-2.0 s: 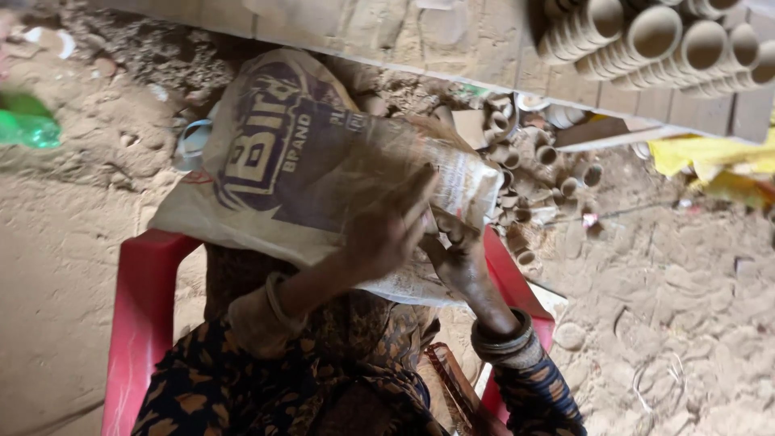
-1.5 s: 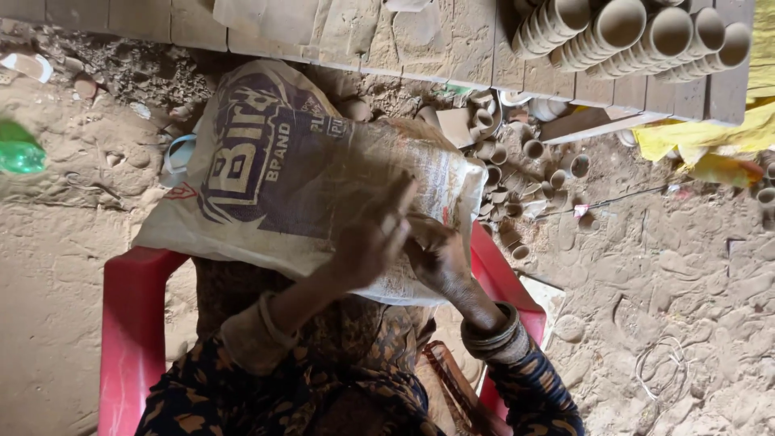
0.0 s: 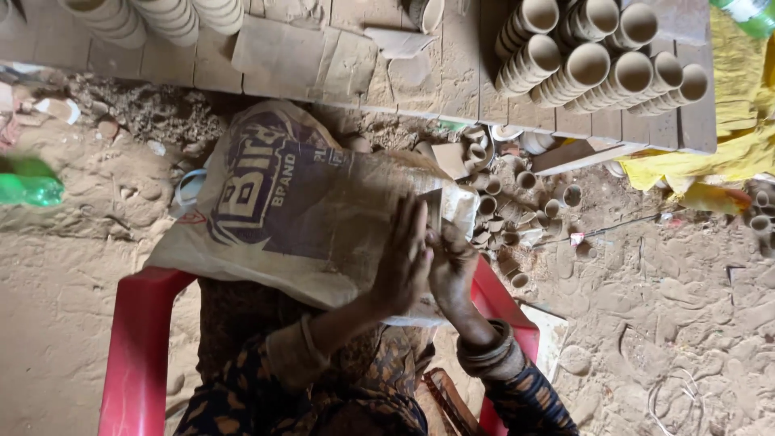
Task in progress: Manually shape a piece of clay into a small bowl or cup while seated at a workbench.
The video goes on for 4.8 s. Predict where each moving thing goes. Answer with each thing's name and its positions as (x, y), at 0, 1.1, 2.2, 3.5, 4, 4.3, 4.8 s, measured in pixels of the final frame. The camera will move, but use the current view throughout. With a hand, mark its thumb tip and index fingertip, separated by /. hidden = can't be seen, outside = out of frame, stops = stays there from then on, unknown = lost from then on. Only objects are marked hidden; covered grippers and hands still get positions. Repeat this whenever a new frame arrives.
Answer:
worn sandpaper piece: (426, 218) (410, 216) (385, 215) (405, 202) (356, 198) (240, 163) (242, 160)
small ribbed clay cup: (436, 230) (429, 219) (419, 217) (430, 237) (444, 207) (446, 216) (397, 210)
left hand: (415, 236)/(407, 189) (403, 225)/(398, 186) (377, 204)/(400, 179) (390, 204)/(409, 180) (325, 168)/(353, 142) (191, 141)/(224, 110) (199, 124)/(233, 111)
right hand: (431, 236)/(429, 233) (423, 236)/(423, 257) (427, 245)/(426, 228) (421, 256)/(427, 263) (468, 217)/(451, 194) (482, 205)/(451, 194) (426, 183)/(377, 185)

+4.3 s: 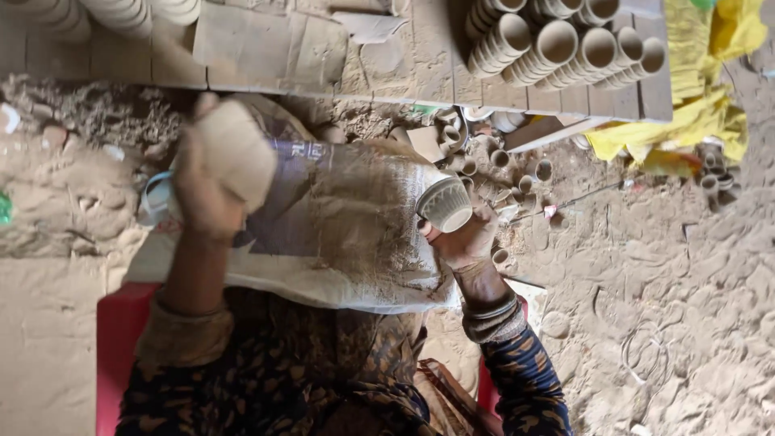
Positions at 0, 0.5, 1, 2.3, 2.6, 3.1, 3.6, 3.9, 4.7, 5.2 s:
worn sandpaper piece: (235, 153) (234, 149) (254, 168) (258, 178) (264, 182) (269, 183) (265, 187) (265, 187) (267, 179) (269, 181)
small ribbed clay cup: (444, 205) (400, 200) (364, 170) (454, 94) (555, 47) (537, 51) hidden hidden hidden hidden
small ribbed clay cup: hidden outside outside outside outside outside outside outside (365, 16) (351, 132)
left hand: (183, 128)/(216, 95) (186, 110)/(222, 95) (210, 135)/(247, 133) (213, 142)/(256, 142) (224, 143)/(263, 144) (227, 147)/(264, 147) (221, 150)/(255, 152) (222, 154)/(253, 155) (226, 142)/(264, 140) (228, 147)/(262, 144)
right hand: (480, 194)/(448, 184) (428, 173)/(380, 175) (385, 137)/(340, 143) (453, 108)/(456, 105) (547, 56)/(546, 53) (511, 54)/(526, 37) (396, 22)/(401, 9) (360, 11)/outside (401, 64)/(384, 52) (391, 142)/(366, 125)

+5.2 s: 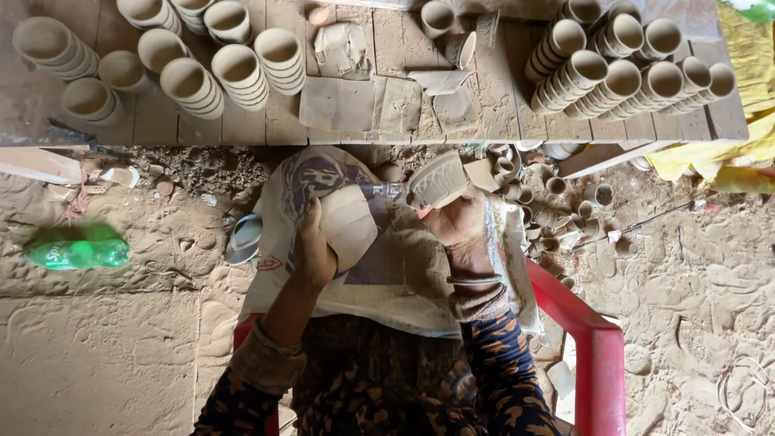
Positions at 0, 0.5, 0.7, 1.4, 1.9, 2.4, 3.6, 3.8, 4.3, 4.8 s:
worn sandpaper piece: (346, 225) (350, 217) (353, 211) (374, 215) (374, 218) (371, 216) (371, 218) (386, 248) (387, 248) (402, 242)
small ribbed clay cup: (438, 180) (372, 217) (361, 228) (385, 239) (405, 219) (389, 254) (416, 245) (420, 242) (433, 245) (427, 252)
left hand: (312, 199)/(338, 192) (334, 191)/(374, 182) (333, 198)/(370, 190) (358, 214)/(381, 194) (362, 228)/(375, 188) (376, 221)/(377, 186) (353, 226)/(373, 186) (388, 265)/(393, 218) (433, 271)/(428, 239) (416, 242)/(419, 215)
right hand: (457, 178)/(430, 165) (371, 246)/(381, 222) (364, 258)/(402, 213) (374, 256)/(411, 214) (416, 240)/(415, 225) (411, 269)/(397, 269) (425, 265)/(423, 236) (430, 263)/(428, 232) (436, 260)/(434, 240) (433, 267)/(432, 258)

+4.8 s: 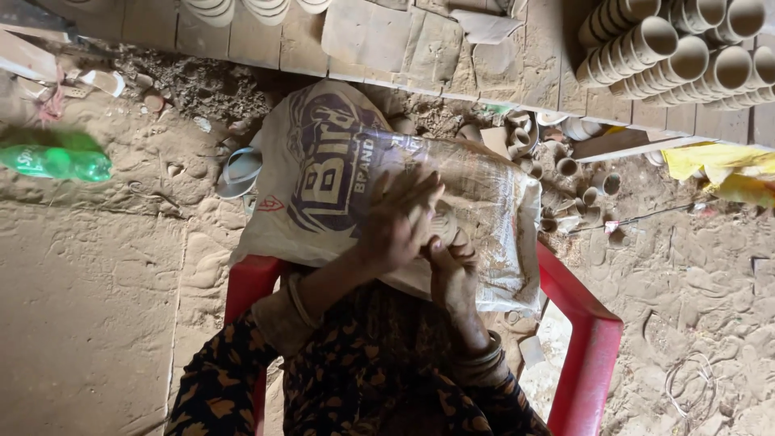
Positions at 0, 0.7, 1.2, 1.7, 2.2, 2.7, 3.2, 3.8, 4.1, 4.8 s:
worn sandpaper piece: (414, 212) (402, 213) (404, 199) (394, 204) (406, 220) (407, 202) (416, 221) (383, 185) (393, 203) (398, 215)
small ribbed clay cup: (441, 225) (457, 217) (443, 222) (446, 221) (453, 218) (440, 219) (452, 214) (439, 225) (447, 216) (454, 215)
left hand: (429, 213)/(437, 184) (438, 237)/(447, 211) (425, 210)/(435, 184) (439, 232)/(444, 202) (444, 241)/(442, 208) (416, 221)/(426, 191) (427, 245)/(426, 205) (370, 180)/(391, 140) (385, 217)/(406, 171) (435, 243)/(440, 210)
right hand: (440, 241)/(440, 231) (451, 239)/(452, 227) (447, 241)/(449, 230) (442, 241)/(442, 236) (445, 238)/(446, 226) (437, 239)/(442, 231) (445, 238)/(451, 251) (442, 242)/(441, 215) (458, 239)/(457, 199) (455, 232)/(457, 224)

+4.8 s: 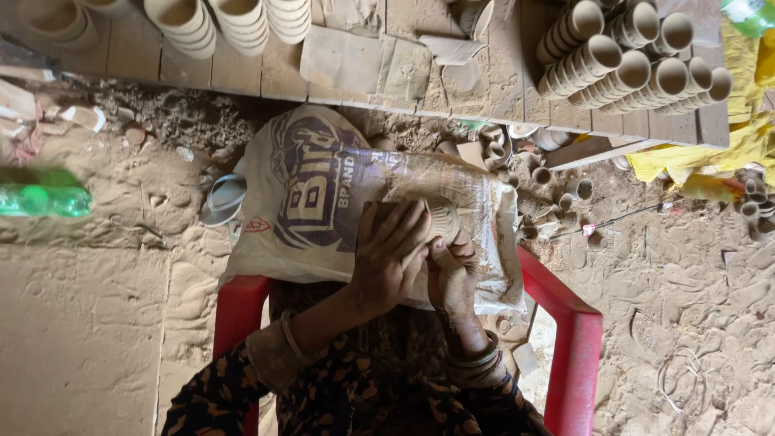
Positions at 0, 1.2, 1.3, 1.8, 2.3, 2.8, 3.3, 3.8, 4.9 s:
worn sandpaper piece: (387, 223) (398, 205) (400, 206) (400, 211) (398, 222) (377, 209) (393, 221) (393, 208) (401, 209)
small ribbed clay cup: (441, 223) (425, 230) (421, 230) (434, 221) (438, 227) (434, 223) (441, 226) (431, 228) (428, 228)
left hand: (424, 249)/(428, 217) (386, 214)/(407, 189) (385, 214)/(404, 187) (394, 229)/(409, 193) (430, 245)/(430, 211) (392, 227)/(401, 187) (427, 243)/(424, 207) (402, 215)/(410, 209) (395, 220)/(409, 196)
right hand: (442, 239)/(444, 231) (432, 249)/(432, 222) (440, 242)/(435, 218) (441, 243)/(443, 224) (435, 245)/(437, 244) (438, 249)/(444, 238) (436, 247)/(437, 250) (437, 255)/(443, 246) (426, 257)/(429, 239)

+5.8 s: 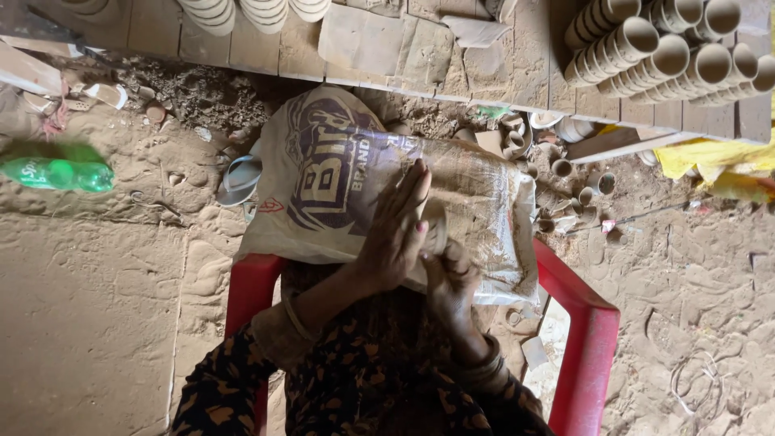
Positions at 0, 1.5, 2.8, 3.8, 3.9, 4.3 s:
worn sandpaper piece: (412, 203) (359, 190) (396, 206) (391, 227) (392, 226) (452, 207)
small ribbed clay cup: (432, 228) (433, 217) (424, 231) (412, 221) (413, 221) (469, 217)
left hand: (425, 230)/(428, 183) (340, 177)/(361, 150) (411, 221)/(415, 176) (377, 187)/(410, 176) (385, 190)/(414, 176) (464, 204)/(464, 172)
right hand: (427, 251)/(430, 246) (442, 234)/(440, 208) (420, 249)/(419, 244) (440, 224)/(435, 210) (441, 225)/(435, 204) (466, 227)/(467, 204)

